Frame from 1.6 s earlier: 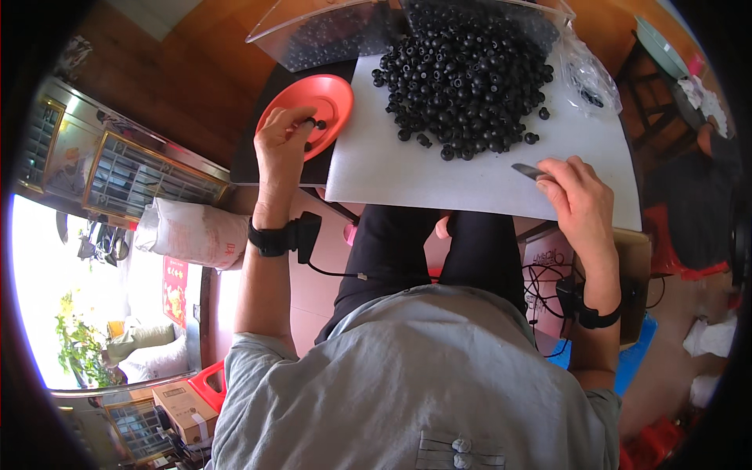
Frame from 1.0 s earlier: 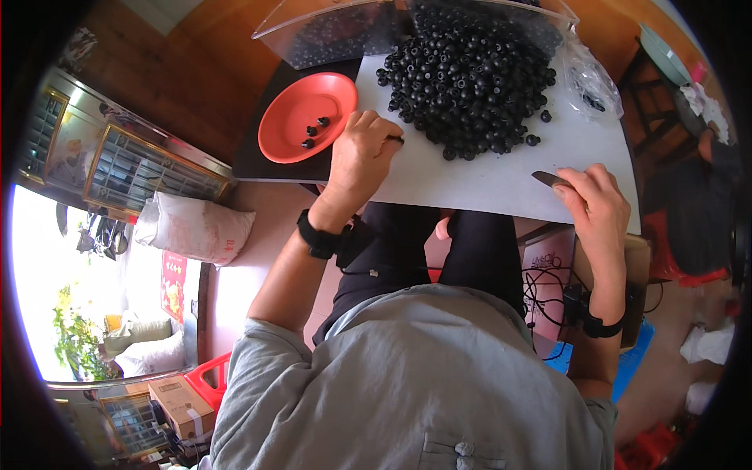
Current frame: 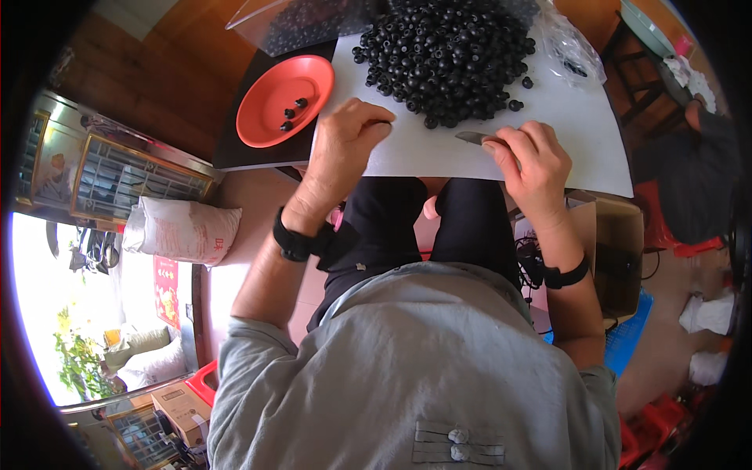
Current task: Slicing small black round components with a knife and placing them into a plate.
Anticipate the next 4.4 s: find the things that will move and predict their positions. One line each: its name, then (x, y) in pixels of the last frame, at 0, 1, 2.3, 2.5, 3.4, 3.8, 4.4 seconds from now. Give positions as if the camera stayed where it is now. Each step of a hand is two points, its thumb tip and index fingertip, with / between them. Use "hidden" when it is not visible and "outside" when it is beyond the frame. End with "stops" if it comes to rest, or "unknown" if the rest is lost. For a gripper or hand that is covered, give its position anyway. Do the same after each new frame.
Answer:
small knife: (472, 137) (454, 130) (461, 139) (460, 140) (467, 138) (513, 132) hidden
small black round component: (387, 122) (434, 134) (439, 141) (439, 142) (447, 138) (394, 109) (310, 105)
left hand: (382, 128)/(389, 120) (425, 132)/(444, 120) (433, 141)/(450, 127) (433, 140)/(450, 128) (442, 138)/(458, 130) (384, 115)/(394, 93) (433, 122)/(427, 112)
right hand: (489, 144)/(500, 140) (468, 135)/(483, 145) (475, 142)/(497, 156) (475, 143)/(497, 157) (480, 145)/(496, 156) (516, 140)/(516, 154) unknown

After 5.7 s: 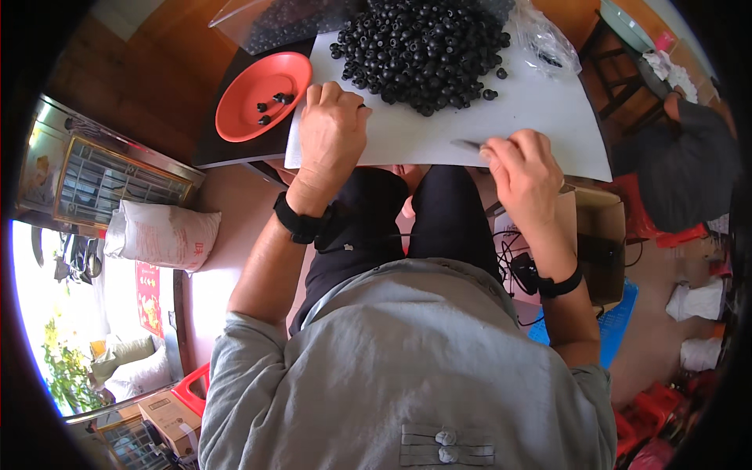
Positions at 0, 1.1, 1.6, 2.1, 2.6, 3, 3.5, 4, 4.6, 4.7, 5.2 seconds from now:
small knife: (468, 146) (515, 125) (432, 116) (427, 119) (443, 116) (426, 121) (426, 123) (455, 117) (515, 107) stops
small black round component: (362, 107) (401, 111) (406, 121) (406, 122) (405, 121) (408, 123) (408, 123) (384, 113) (273, 108) stops
left hand: (360, 109)/(358, 100) (397, 109)/(413, 101) (405, 124)/(421, 107) (406, 125)/(423, 108) (405, 126)/(422, 110) (408, 128)/(424, 109) (407, 127)/(423, 113) (378, 122)/(388, 102) (425, 119)/(420, 106) (429, 118)/(424, 107) (371, 132)/(376, 121)
right hand: (492, 149)/(497, 144) (536, 144)/(528, 125) (441, 120)/(459, 133) (438, 123)/(459, 139) (447, 125)/(462, 139) (439, 124)/(461, 141) (438, 127)/(462, 143) (465, 125)/(478, 139) (527, 116)/(534, 130) stops

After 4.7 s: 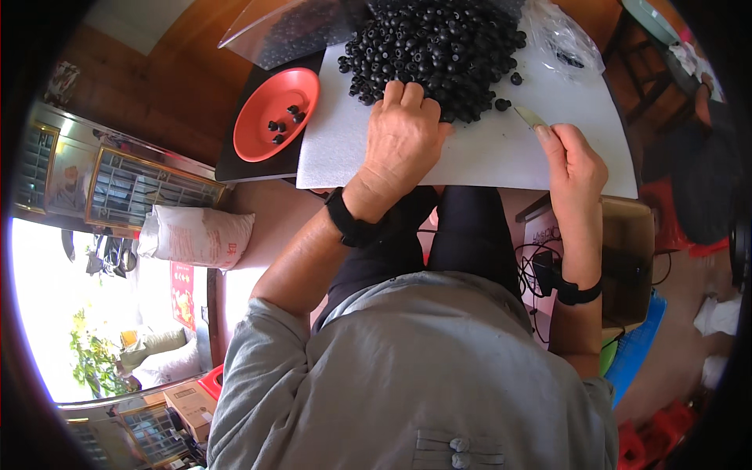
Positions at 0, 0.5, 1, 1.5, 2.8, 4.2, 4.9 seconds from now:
small knife: (529, 116) (529, 122) (535, 123) (536, 121) (459, 138) (430, 140) (432, 135)
small black round component: hidden (386, 139) (382, 134) hidden (411, 131) (412, 139) (415, 140)
left hand: (442, 130)/(436, 119) (382, 147)/(386, 136) (378, 139)/(381, 129) (375, 133)/(374, 129) (403, 131)/(422, 120) (410, 141)/(427, 126) (411, 143)/(428, 124)
right hand: (543, 127)/(552, 142) (542, 133)/(551, 142) (545, 134)/(553, 138) (547, 133)/(555, 137) (476, 144)/(486, 145) (445, 144)/(465, 154) (447, 139)/(471, 151)

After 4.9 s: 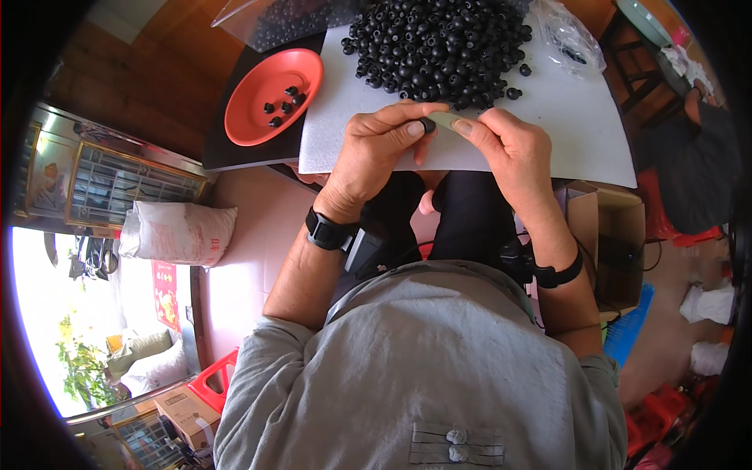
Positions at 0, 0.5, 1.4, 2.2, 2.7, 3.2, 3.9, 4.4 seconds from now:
small knife: (444, 120) (441, 128) (565, 107) (561, 105) (555, 108) (431, 147) (481, 124) (493, 120)
small black round component: (427, 125) (426, 126) (276, 108) stops
small black round component: (513, 93) (513, 93) (513, 93) (451, 115) (406, 134) (400, 130) (398, 118) (413, 117)
left hand: (424, 127)/(441, 109) (422, 127)/(440, 116) (489, 95)/(498, 89) (493, 106)/(503, 104) (402, 139)/(404, 133) (399, 134)/(402, 123) (397, 122)/(409, 110) (409, 115)/(426, 106)
right hand: (461, 124)/(483, 138) (458, 130)/(484, 143) (577, 115)/(582, 134) (574, 116)/(581, 136) (567, 118)/(580, 132) (455, 150)/(470, 149) (498, 132)/(512, 128) (509, 127)/(518, 130)

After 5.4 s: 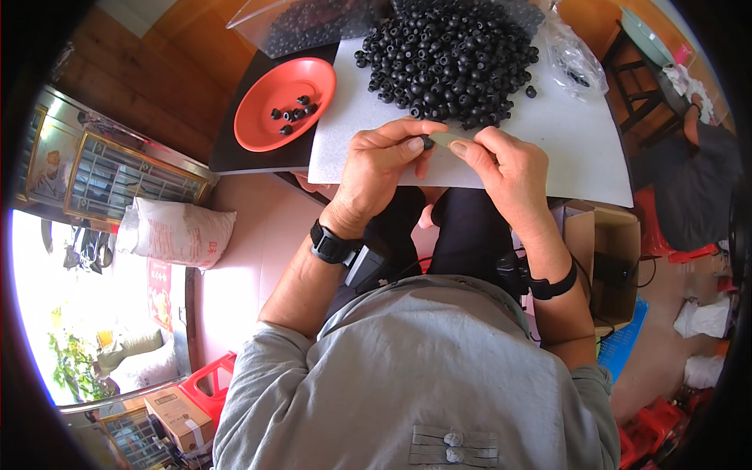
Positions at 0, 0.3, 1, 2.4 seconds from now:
small knife: (444, 140) (437, 151) (447, 140) (499, 144)
small black round component: (427, 142) (426, 141) (428, 144) (284, 102)
left hand: (422, 141)/(440, 128) (421, 140)/(439, 130) (422, 142)/(442, 130) (417, 125)/(418, 113)
right hand: (458, 143)/(479, 153) (453, 150)/(476, 159) (464, 142)/(483, 157) (514, 148)/(531, 164)

